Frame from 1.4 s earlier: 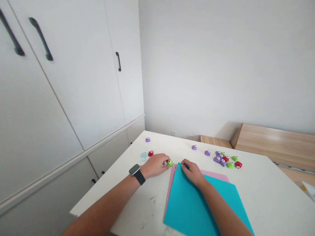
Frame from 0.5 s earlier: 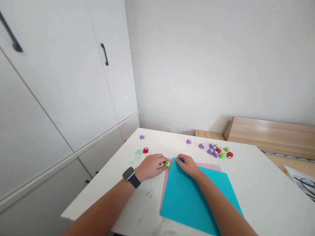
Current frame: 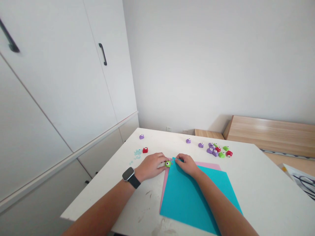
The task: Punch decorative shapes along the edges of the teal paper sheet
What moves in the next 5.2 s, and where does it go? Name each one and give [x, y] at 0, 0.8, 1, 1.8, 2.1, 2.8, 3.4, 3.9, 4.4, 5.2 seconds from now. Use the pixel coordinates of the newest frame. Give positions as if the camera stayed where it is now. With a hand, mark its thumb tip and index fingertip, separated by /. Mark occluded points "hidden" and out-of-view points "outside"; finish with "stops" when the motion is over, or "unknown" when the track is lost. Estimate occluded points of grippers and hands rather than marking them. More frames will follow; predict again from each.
green one-eyed craft punch: [168, 164] [171, 166] [171, 165] [171, 164] [171, 164] [171, 166] [165, 162] [155, 152] [153, 154] [156, 154]
left hand: [169, 167]/[171, 162] [172, 170]/[174, 162] [174, 167]/[175, 163] [175, 166]/[176, 163] [175, 166]/[175, 165] [176, 168]/[175, 167] [168, 155]/[168, 158] [157, 147]/[157, 154] [155, 149]/[152, 155] [161, 155]/[159, 155]

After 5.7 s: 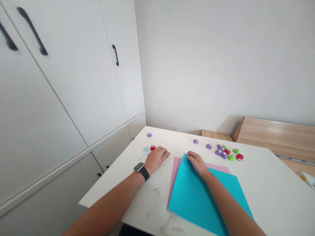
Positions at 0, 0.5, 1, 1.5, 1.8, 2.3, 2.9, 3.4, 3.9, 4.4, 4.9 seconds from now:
green one-eyed craft punch: [165, 153] [166, 155] [166, 155] [166, 155] [166, 155] [166, 155] [152, 164] stops
red one-eyed craft punch: [153, 148] [153, 148] [153, 148] [153, 148] [155, 146] [163, 152] hidden hidden [151, 159] stops
purple one-eyed craft punch: [196, 141] [196, 141] [196, 141] [196, 141] [196, 141] [196, 141] [196, 141] [196, 141] [186, 146] [174, 154] [175, 165]
left hand: [169, 153]/[168, 153] [181, 174]/[187, 163] [153, 177]/[157, 160] [154, 149]/[155, 144] [158, 150]/[157, 148] [168, 163]/[169, 147] [155, 171]/[156, 163] [187, 146]/[189, 138] [200, 143]/[200, 141] [174, 158]/[177, 153] [177, 170]/[179, 164]

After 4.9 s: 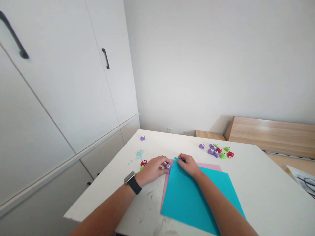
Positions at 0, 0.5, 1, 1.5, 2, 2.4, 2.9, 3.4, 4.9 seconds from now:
left hand: [170, 172]/[171, 166] [170, 174]/[171, 167] [170, 175]/[171, 168] [171, 175]/[171, 167] [172, 178]/[172, 168] [172, 174]/[169, 168] [172, 173]/[170, 170] [176, 173]/[173, 175] [176, 171]/[174, 171]

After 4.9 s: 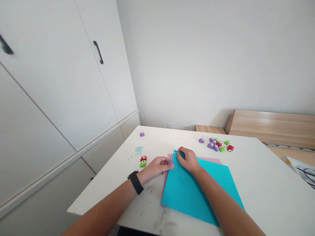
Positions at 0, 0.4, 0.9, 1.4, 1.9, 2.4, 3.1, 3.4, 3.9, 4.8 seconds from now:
purple one-eyed craft punch: [170, 163] [170, 163] [171, 163] [172, 163] [166, 161] [150, 143] [148, 146] [148, 151] [145, 149] [146, 153]
left hand: [174, 166]/[173, 165] [174, 166]/[174, 165] [175, 166]/[174, 166] [175, 167]/[175, 164] [169, 156]/[169, 160] [149, 138]/[152, 144] [151, 143]/[147, 148] [154, 149]/[148, 152] [151, 144]/[146, 150] [165, 135]/[164, 135]

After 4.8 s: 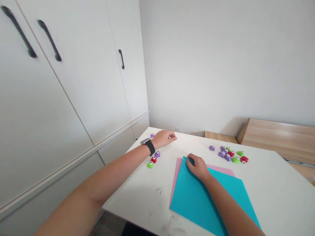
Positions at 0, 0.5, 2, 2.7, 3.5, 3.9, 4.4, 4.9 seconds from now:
purple one-eyed craft punch: [212, 148] [212, 148] [177, 165] [177, 167] [181, 170] stops
left hand: [176, 138]/[175, 138] [209, 151]/[215, 146] [177, 169]/[180, 164] [178, 171]/[180, 166] [180, 174]/[181, 167] [183, 170]/[183, 168] [184, 172]/[185, 170] [184, 173]/[185, 170]

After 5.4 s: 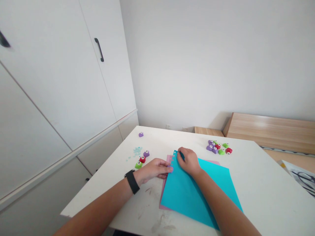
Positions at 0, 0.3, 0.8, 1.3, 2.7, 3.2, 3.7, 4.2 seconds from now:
purple one-eyed craft punch: [170, 168] [170, 168] [170, 169] [170, 170] [159, 157] [141, 143] [137, 148] [140, 150]
left hand: [173, 170]/[174, 170] [173, 169]/[174, 169] [173, 170]/[174, 171] [174, 170]/[174, 171] [162, 152]/[162, 158] [143, 140]/[143, 144] [144, 147]/[143, 148] [138, 138]/[138, 141]

